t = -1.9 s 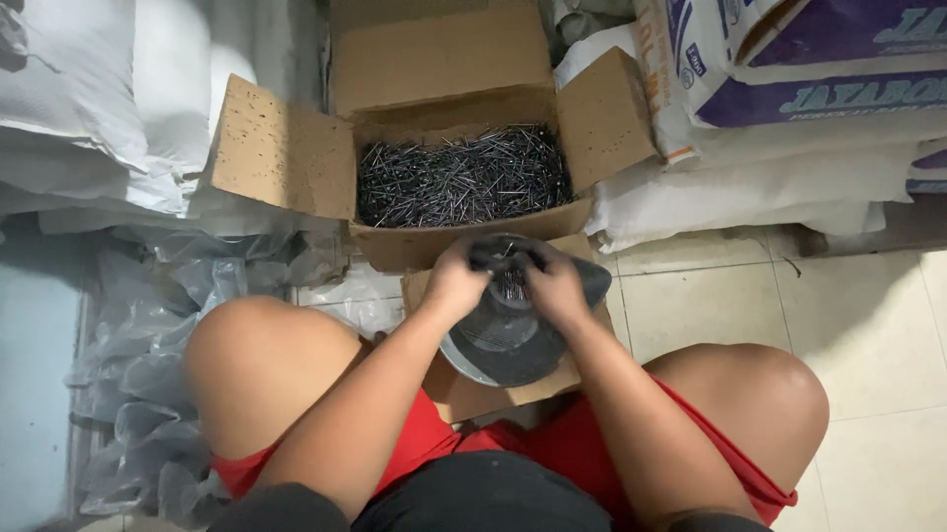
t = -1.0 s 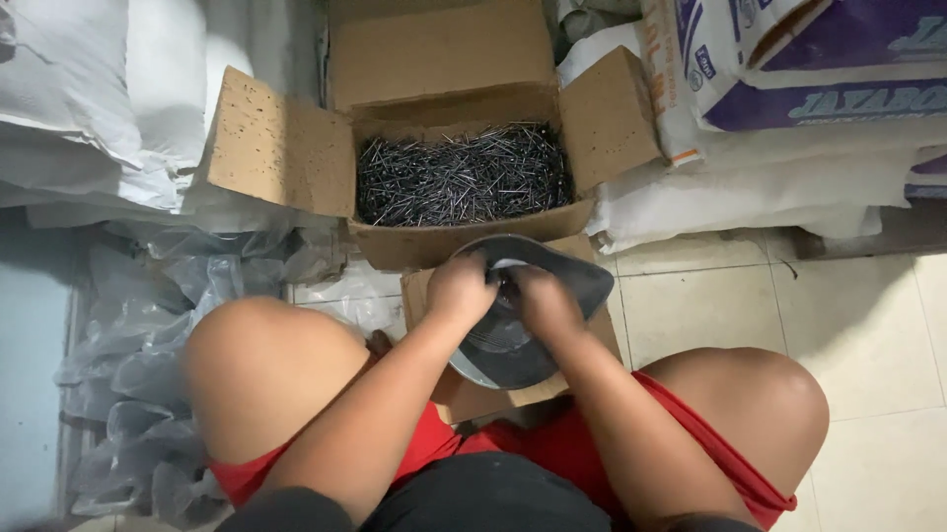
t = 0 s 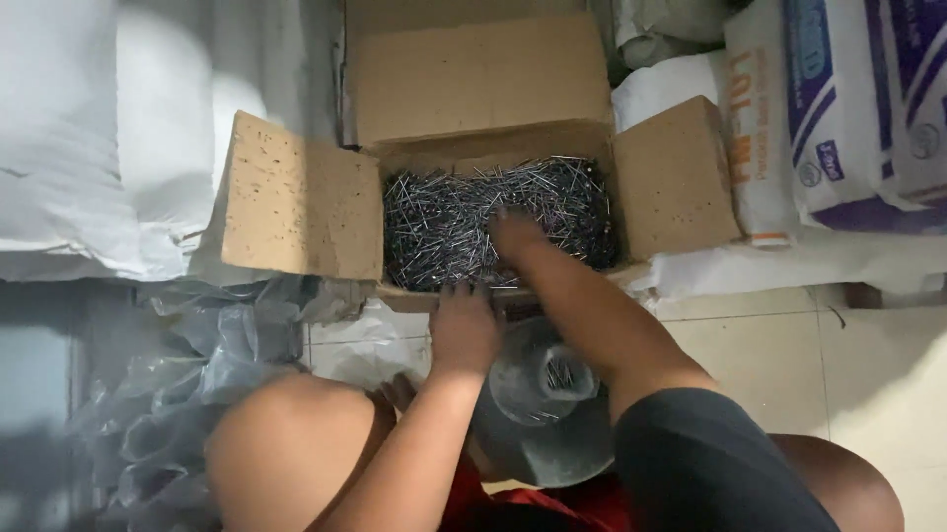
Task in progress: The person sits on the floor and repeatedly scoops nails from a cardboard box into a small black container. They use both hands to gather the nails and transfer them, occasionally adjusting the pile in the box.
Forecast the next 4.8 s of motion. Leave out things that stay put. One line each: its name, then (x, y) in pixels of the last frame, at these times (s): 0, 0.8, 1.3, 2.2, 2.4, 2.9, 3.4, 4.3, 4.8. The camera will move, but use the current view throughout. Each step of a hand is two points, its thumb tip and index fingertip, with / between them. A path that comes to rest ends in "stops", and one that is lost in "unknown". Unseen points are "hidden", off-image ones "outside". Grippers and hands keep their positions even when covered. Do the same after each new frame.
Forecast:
second handful of nails: hidden hidden (551, 199) (557, 335) (572, 369) (567, 385) (561, 388) (553, 405) (542, 411)
left hand: (498, 313)/(484, 294) (502, 313)/(485, 297) (505, 310)/(485, 296) (538, 338)/(544, 319) (571, 368)/(554, 351) (585, 375)/(566, 357) (582, 371)/(559, 359) (521, 366)/(545, 387) (505, 356)/(531, 388)
right hand: (494, 245)/(493, 224) (504, 237)/(506, 237) (542, 208)/(548, 198) (550, 340)/(554, 325) (566, 373)/(571, 355) (580, 409)/(574, 394) (570, 415)/(564, 404) (560, 424)/(557, 416) (558, 432)/(550, 428)

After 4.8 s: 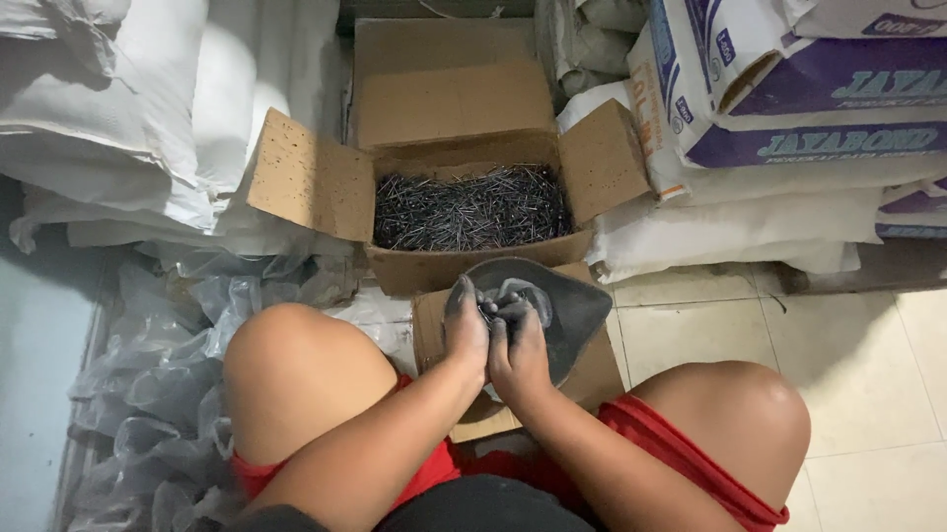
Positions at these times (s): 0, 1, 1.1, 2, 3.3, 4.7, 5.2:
second handful of nails: (490, 312) (469, 307) (470, 308) (481, 307) (500, 334) (477, 305) (491, 309)
left hand: (460, 274)/(484, 303) (438, 267)/(453, 279) (446, 264)/(458, 273) (453, 244)/(480, 272) (481, 244)/(508, 307) (475, 251)/(475, 276) (452, 239)/(501, 271)
right hand: (500, 318)/(494, 317) (492, 338)/(474, 310) (494, 340)/(473, 313) (498, 324)/(489, 331) (493, 372)/(497, 303) (579, 286)/(579, 261) (510, 356)/(523, 262)

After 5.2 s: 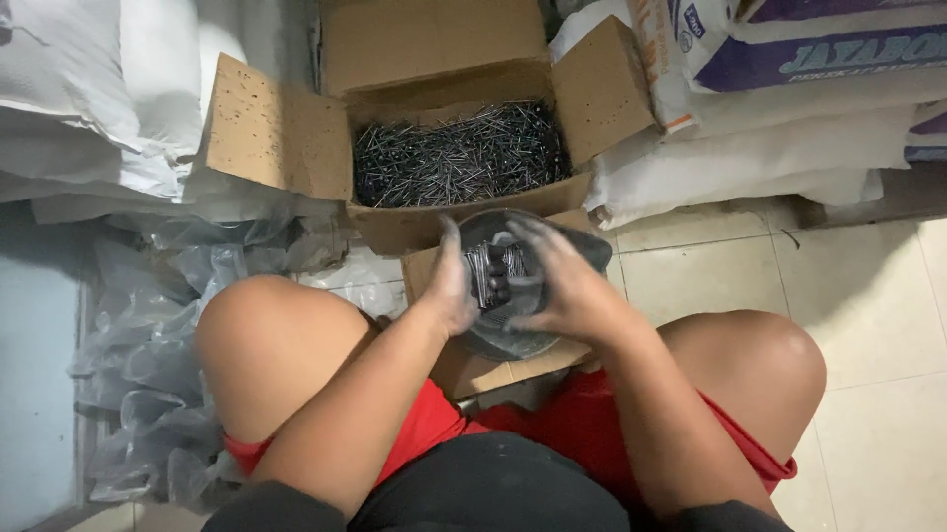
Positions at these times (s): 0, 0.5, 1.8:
second handful of nails: (482, 276) (500, 290) (504, 286)
left hand: (436, 204)/(490, 235) (490, 230)/(508, 244) (511, 302)/(517, 293)
right hand: (504, 324)/(513, 225) (493, 326)/(497, 256) (532, 280)/(527, 262)

